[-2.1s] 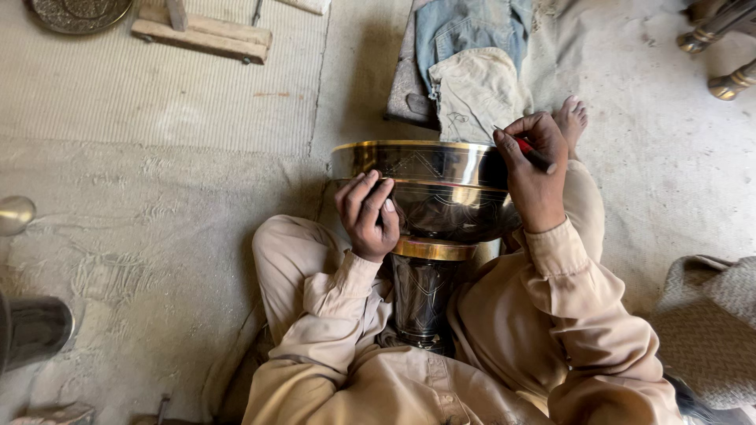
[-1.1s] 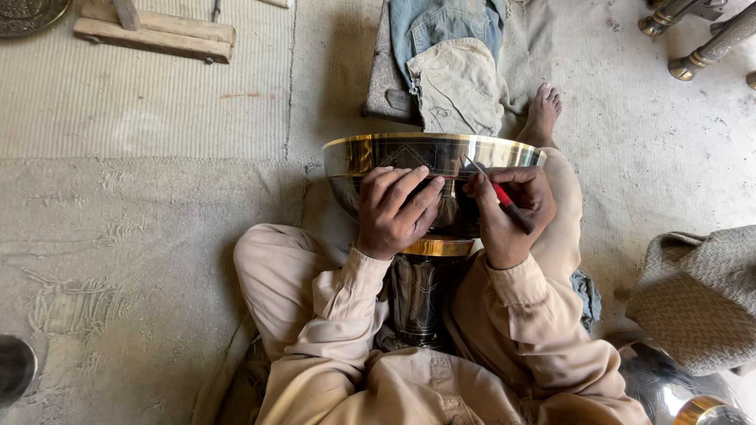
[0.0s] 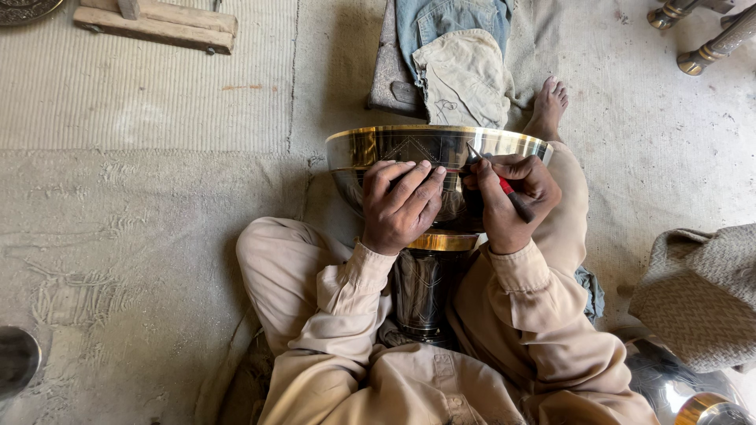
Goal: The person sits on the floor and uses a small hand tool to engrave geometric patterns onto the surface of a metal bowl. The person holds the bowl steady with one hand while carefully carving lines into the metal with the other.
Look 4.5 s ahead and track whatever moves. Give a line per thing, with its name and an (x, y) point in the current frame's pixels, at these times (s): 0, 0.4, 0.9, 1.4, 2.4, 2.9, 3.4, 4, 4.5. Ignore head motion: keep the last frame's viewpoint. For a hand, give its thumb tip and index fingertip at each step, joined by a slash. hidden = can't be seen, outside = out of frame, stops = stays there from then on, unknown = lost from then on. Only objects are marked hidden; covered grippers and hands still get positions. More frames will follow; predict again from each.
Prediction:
red-handled engraving tool: (503, 184) (490, 193) (481, 197) (492, 194) (518, 150) (519, 139) (520, 146) (531, 154) (540, 169)
right hand: (485, 161)/(492, 174) (472, 170)/(480, 181) (460, 176)/(473, 188) (471, 173)/(482, 179) (493, 144)/(503, 138) (492, 138)/(503, 128) (495, 148)/(506, 138) (507, 154)/(513, 143) (514, 166)/(519, 161)

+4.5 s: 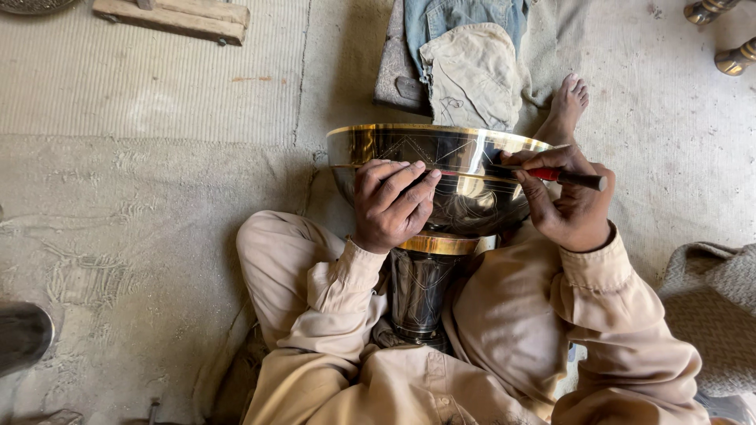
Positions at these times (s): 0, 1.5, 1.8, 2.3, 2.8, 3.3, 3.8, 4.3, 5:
red-handled engraving tool: (547, 174) (529, 150) (529, 150) (534, 156) (544, 165) (550, 176) (556, 182) (513, 188) (507, 188)
right hand: (520, 169)/(525, 164) (502, 150)/(510, 140) (502, 152)/(510, 142) (506, 156)/(513, 147) (513, 165)/(520, 157) (525, 174)/(530, 169) (528, 174)/(538, 166) (494, 167)/(505, 173) (487, 170)/(493, 177)

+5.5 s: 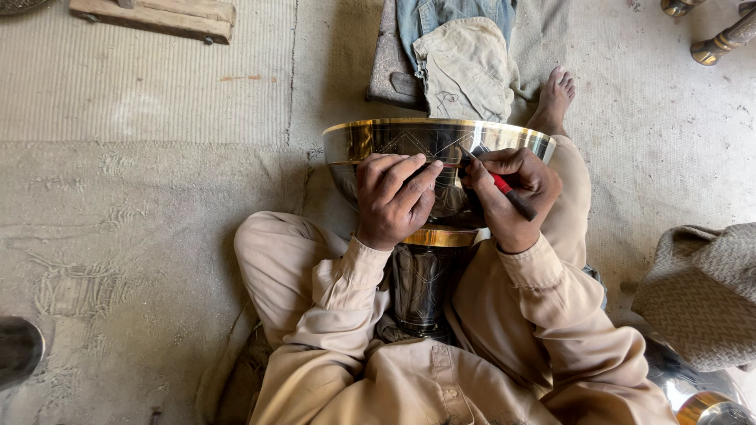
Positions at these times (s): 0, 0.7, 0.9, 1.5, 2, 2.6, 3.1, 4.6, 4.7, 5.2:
red-handled engraving tool: (499, 183) (493, 188) (481, 193) (535, 186) (551, 135) (468, 126) (552, 175) (520, 179) (517, 180) (524, 176)
left hand: (426, 177)/(439, 162) (428, 177)/(441, 163) (429, 175)/(440, 162) (428, 178)/(441, 163) (420, 179)/(432, 163) (394, 167)/(404, 150) (416, 174)/(429, 157) (436, 179)/(446, 163) stops
right hand: (479, 164)/(485, 171) (473, 167)/(481, 173) (461, 177)/(471, 180) (517, 154)/(527, 163) (526, 114)/(526, 138) (461, 108)/(473, 123) (532, 151)/(533, 147) (503, 162)/(515, 165) (500, 162)/(514, 167) (508, 150)/(517, 160)

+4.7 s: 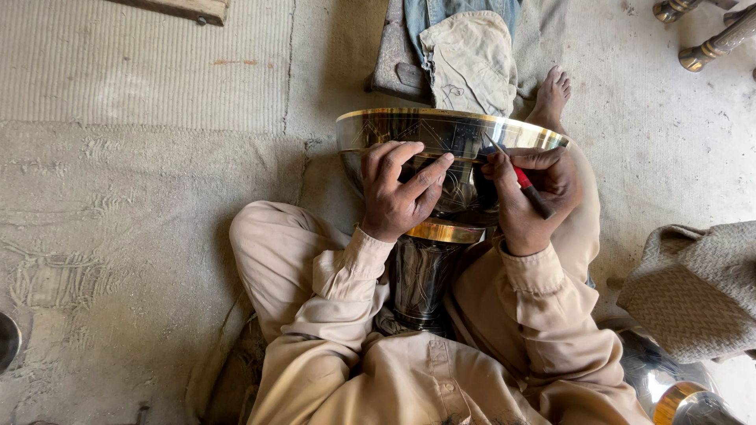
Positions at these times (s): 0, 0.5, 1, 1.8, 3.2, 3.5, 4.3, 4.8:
red-handled engraving tool: (520, 176) (526, 172) (517, 174) (498, 184) (543, 151) (538, 148) (547, 138) (553, 145)
right hand: (503, 157)/(517, 163) (512, 145)/(520, 156) (499, 153)/(508, 166) (479, 168)/(486, 174) (512, 144)/(523, 137) (513, 138)/(521, 137) (518, 134)/(526, 129) (522, 141)/(531, 137)

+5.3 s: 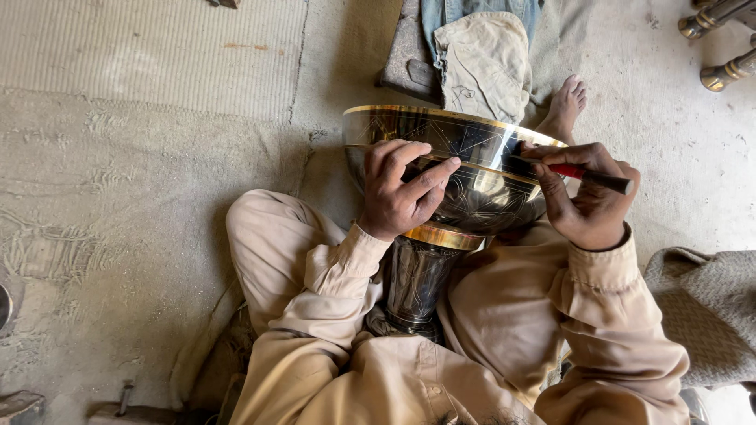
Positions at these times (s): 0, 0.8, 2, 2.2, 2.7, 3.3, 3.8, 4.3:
red-handled engraving tool: (569, 171) (574, 187) (555, 154) (556, 154) (563, 167) (567, 185) (532, 192) (527, 187)
right hand: (538, 161)/(547, 162) (545, 177)/(557, 177) (521, 152)/(533, 143) (524, 155)/(534, 144) (531, 162)/(541, 159) (538, 174)/(547, 175) (514, 170)/(525, 176) (512, 160)/(518, 167)

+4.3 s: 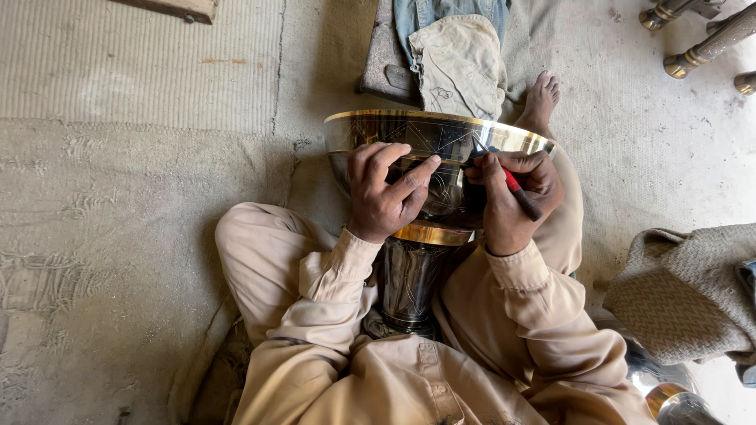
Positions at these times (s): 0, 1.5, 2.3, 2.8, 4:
red-handled engraving tool: (510, 181) (490, 187) (475, 194) (585, 145) (556, 178)
left hand: (421, 175)/(436, 158) (419, 173)/(437, 157) (418, 173)/(437, 157) (420, 173)/(436, 158) (423, 164)/(412, 152)
right hand: (494, 156)/(500, 162) (470, 165)/(480, 175) (457, 176)/(466, 182) (574, 115)/(563, 117) (543, 133)/(527, 123)

